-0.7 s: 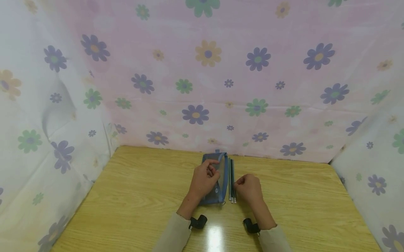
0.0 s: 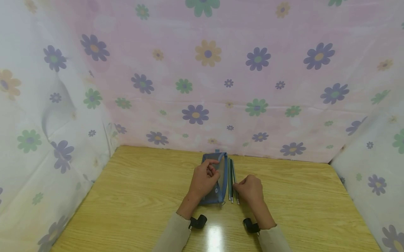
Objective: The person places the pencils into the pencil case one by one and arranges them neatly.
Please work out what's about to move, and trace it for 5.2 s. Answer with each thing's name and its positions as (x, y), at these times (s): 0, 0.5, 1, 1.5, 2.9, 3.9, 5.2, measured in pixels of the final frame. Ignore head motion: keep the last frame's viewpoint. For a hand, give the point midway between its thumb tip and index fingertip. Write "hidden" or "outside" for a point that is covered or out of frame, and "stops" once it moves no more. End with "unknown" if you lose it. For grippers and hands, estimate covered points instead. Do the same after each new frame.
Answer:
light blue striped pencil: (235, 181) (237, 182) (237, 182) (239, 181) (230, 178) (226, 177) hidden
right hand: (232, 188) (233, 190) (233, 190) (234, 190) (228, 187) (222, 182) (221, 179)

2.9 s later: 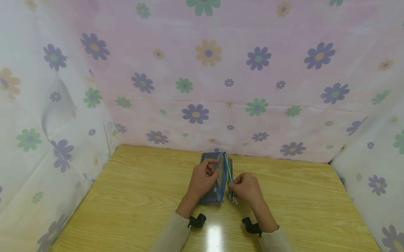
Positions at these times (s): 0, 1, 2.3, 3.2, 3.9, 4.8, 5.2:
right hand: (228, 187) (222, 182) (221, 179) (227, 178) (230, 180) (230, 182) (232, 186)

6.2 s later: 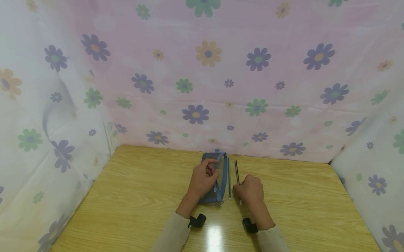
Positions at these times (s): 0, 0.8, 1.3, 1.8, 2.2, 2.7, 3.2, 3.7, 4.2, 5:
dark striped pencil: (238, 182) (236, 180) (233, 180) (230, 178) (228, 177) (226, 176) (224, 176) (223, 176) hidden hidden
right hand: (236, 191) (232, 190) (230, 190) (226, 185) (224, 183) (223, 181) (220, 180) (219, 179) (221, 178) (225, 177)

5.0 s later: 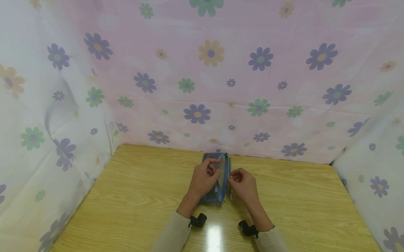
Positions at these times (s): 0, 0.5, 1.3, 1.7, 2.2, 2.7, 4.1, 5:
right hand: (226, 177) (227, 179) (228, 183) (230, 188) (232, 192) (234, 192) (233, 191) (228, 189)

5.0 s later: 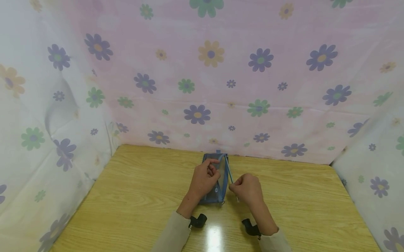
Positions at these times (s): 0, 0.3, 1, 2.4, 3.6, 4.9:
left hand: (215, 167) (215, 167) (216, 167) (216, 167) (224, 174) unknown
right hand: (228, 189) (225, 187) (223, 184) (223, 182) (233, 184) unknown

